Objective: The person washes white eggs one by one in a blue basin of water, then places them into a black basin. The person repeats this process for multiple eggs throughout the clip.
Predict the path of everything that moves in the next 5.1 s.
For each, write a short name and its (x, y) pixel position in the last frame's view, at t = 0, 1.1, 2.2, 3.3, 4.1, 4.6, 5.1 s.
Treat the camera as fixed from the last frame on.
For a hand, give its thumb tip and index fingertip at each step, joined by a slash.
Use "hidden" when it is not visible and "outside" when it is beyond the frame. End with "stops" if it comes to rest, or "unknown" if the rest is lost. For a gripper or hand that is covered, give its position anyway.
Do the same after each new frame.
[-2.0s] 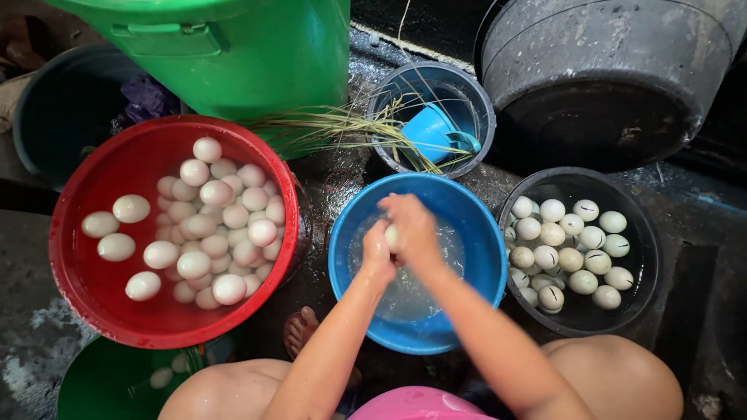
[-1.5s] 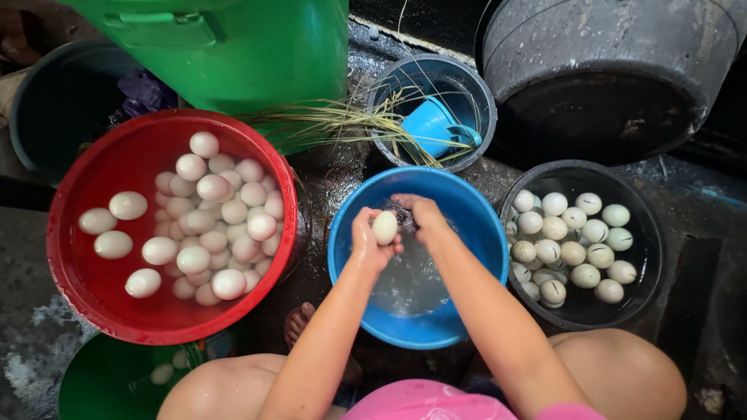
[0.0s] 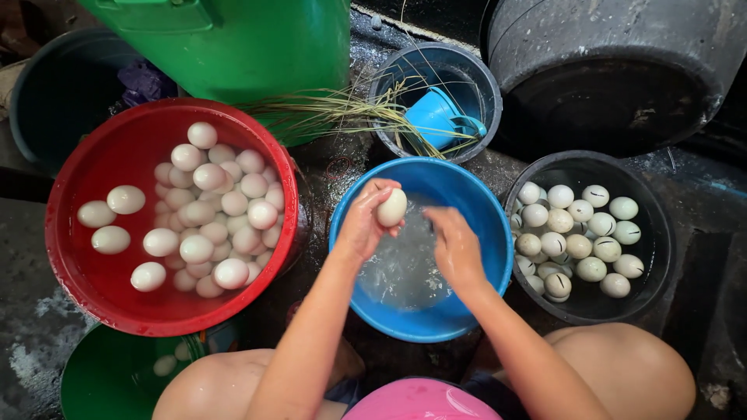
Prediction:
white egg: hidden hidden (400, 221) hidden (388, 210) (369, 199) (377, 196)
steel wool scrubber: (430, 224) (444, 270) (432, 237) hidden (413, 214) (406, 206) (395, 194)
left hand: (386, 189)/(395, 189) (392, 226)/(400, 224) (406, 208)/(396, 212) (384, 197)/(397, 195) (385, 189)/(393, 200) (359, 198)/(373, 192) (366, 190)/(378, 187)
right hand: (436, 229)/(422, 213) (448, 290)/(433, 279) (427, 219)/(424, 217) (376, 206)/(371, 200) (410, 196)/(408, 196) (367, 221)/(363, 213) (372, 211)/(361, 204)

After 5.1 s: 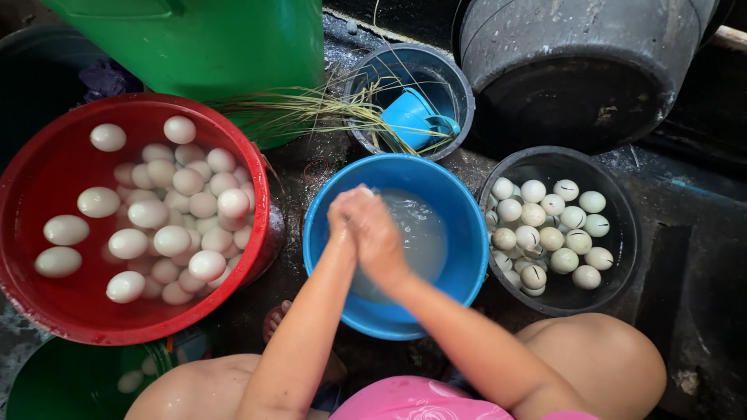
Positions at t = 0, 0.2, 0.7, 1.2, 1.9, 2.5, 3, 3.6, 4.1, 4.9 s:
white egg: (361, 195) (374, 208) (366, 206) (354, 211) (361, 210) (368, 209) (366, 208) (370, 209) stops
steel wool scrubber: (380, 191) (374, 183) (390, 211) (374, 197) (355, 205) (370, 189) (392, 216) (384, 205) (372, 189) (386, 194)
left hand: (349, 188)/(362, 185) (363, 192)/(372, 196) (356, 189)/(370, 195) (341, 199)/(356, 199) (360, 198)/(374, 193) (359, 192)/(372, 190) (358, 189)/(371, 198) (355, 195)/(370, 193) (364, 197)/(375, 196) (363, 192)/(373, 191)
right hand: (357, 206)/(345, 199) (381, 179)/(367, 175) (382, 192)/(375, 191) (377, 186)/(370, 186) (366, 197)/(356, 190) (377, 185)/(368, 178) (392, 202)/(388, 200) (361, 194)/(358, 188) (374, 192)/(363, 189) (382, 186)/(376, 181)

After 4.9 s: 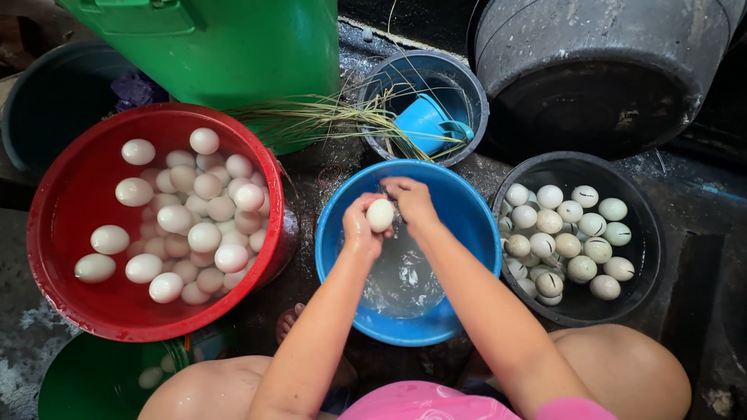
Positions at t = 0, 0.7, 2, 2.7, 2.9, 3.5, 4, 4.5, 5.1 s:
white egg: (379, 215) (366, 215) (367, 224) (377, 225) (380, 226) (377, 228) (375, 230) (372, 230) (368, 229)
steel wool scrubber: (392, 201) hidden hidden hidden (373, 201) hidden hidden hidden (388, 230)
left hand: (369, 199)/(380, 198) (356, 208)/(370, 206) (360, 211)/(376, 212) (362, 215)/(376, 210) (372, 211)/(386, 215) (369, 213)/(384, 211) (367, 213)/(383, 212) (355, 215)/(367, 215) (362, 211)/(373, 221)
right hand: (389, 193)/(383, 188) (353, 216)/(348, 211) (415, 213)/(418, 211) (365, 208)/(356, 206) (375, 200)/(365, 202) (366, 203)/(360, 199) (411, 216)/(408, 215) (356, 213)/(350, 202) (380, 214)/(372, 210)

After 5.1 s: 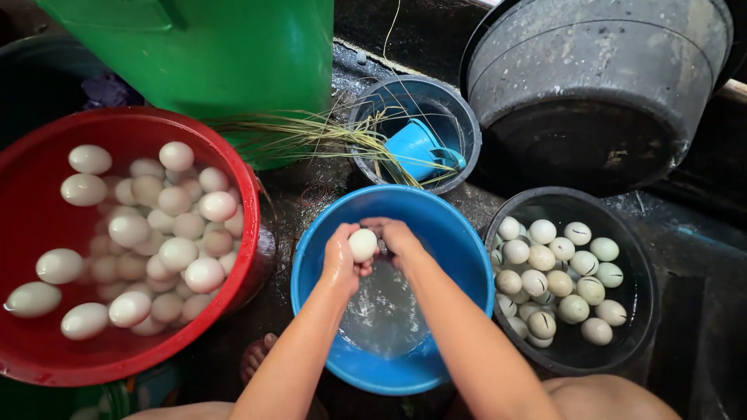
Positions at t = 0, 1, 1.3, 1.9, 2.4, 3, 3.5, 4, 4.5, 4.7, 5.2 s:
white egg: (362, 245) (364, 245) (365, 245) (360, 228) (364, 230) (369, 231) (374, 238) (378, 244) (382, 250) (377, 251) (361, 253)
steel wool scrubber: (383, 245) (385, 245) (386, 245) (340, 240) (382, 251) (408, 258) (400, 250) (390, 240) (375, 225) (364, 226) (401, 255)
left hand: (355, 223)/(367, 235) (355, 227)/(369, 225) (353, 224)/(365, 233) (344, 225)/(362, 221) (369, 228)/(386, 232) (356, 217)/(373, 221) (355, 228)/(369, 226) (364, 228)/(382, 236) (368, 231)/(384, 240) (355, 229)/(369, 233) (360, 231)/(365, 230)
right hand: (374, 226)/(364, 221) (360, 237)/(349, 230) (382, 226)/(371, 226) (339, 248)/(338, 238) (367, 233)/(359, 229) (411, 237)/(408, 237) (347, 224)/(343, 216) (369, 220)/(361, 217) (373, 214)/(361, 218) (361, 226)/(355, 214) (400, 241)/(397, 242)

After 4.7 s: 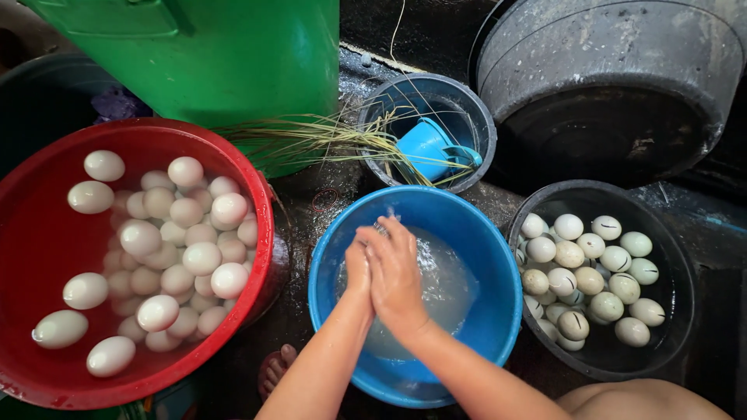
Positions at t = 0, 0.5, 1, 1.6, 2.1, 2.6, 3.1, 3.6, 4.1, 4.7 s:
white egg: (390, 257) (375, 260) (373, 247) (380, 251) (386, 254) (388, 254) (390, 253) (384, 252) (397, 258) (412, 256)
steel wool scrubber: (381, 230) (413, 263) (384, 234) (414, 251) (430, 259) (413, 247) (387, 229) (417, 246) (390, 228) (428, 233)
left hand: (368, 235)/(383, 239) (374, 236)/(379, 236) (361, 228)/(376, 236) (375, 235)/(391, 230) (372, 235)/(383, 236) (370, 230)/(390, 226) (380, 231)/(393, 233) (370, 236)/(386, 239) (382, 236)/(396, 240) (406, 232)/(414, 230)
right hand: (378, 230)/(371, 218) (411, 249)/(408, 250) (389, 232)/(387, 225) (374, 251)/(368, 241) (423, 242)/(421, 244) (377, 243)/(365, 231) (399, 222)/(389, 220) (420, 228)/(409, 226) (390, 218)/(379, 214) (430, 229)/(422, 219)

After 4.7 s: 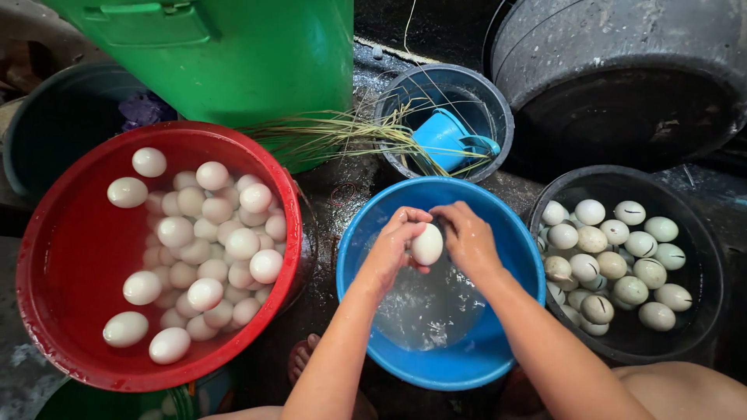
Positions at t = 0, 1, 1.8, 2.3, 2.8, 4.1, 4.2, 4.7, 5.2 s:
white egg: (426, 244) (82, 265) stops
white egg: hidden hidden hidden hidden (423, 270) (409, 235) (409, 237) (408, 247) (385, 241)
steel wool scrubber: (441, 224) hidden (433, 191) (432, 189) (436, 224) hidden hidden (426, 232) (416, 223)
left hand: (419, 223)/(427, 221) (317, 193)/(321, 193) (427, 270)/(427, 261) (414, 275)/(416, 259) (436, 292)/(426, 282) (392, 225)/(408, 227) (403, 230)/(418, 236) (397, 230)/(411, 231) (373, 225)/(394, 228)
right hand: (443, 220)/(435, 211) (435, 213)/(426, 204) (433, 205)/(421, 195) (430, 202)/(419, 191) (432, 226)/(430, 221) (388, 248)/(380, 241) (402, 218)/(392, 214) (420, 212)/(420, 214) (422, 218)/(410, 208)

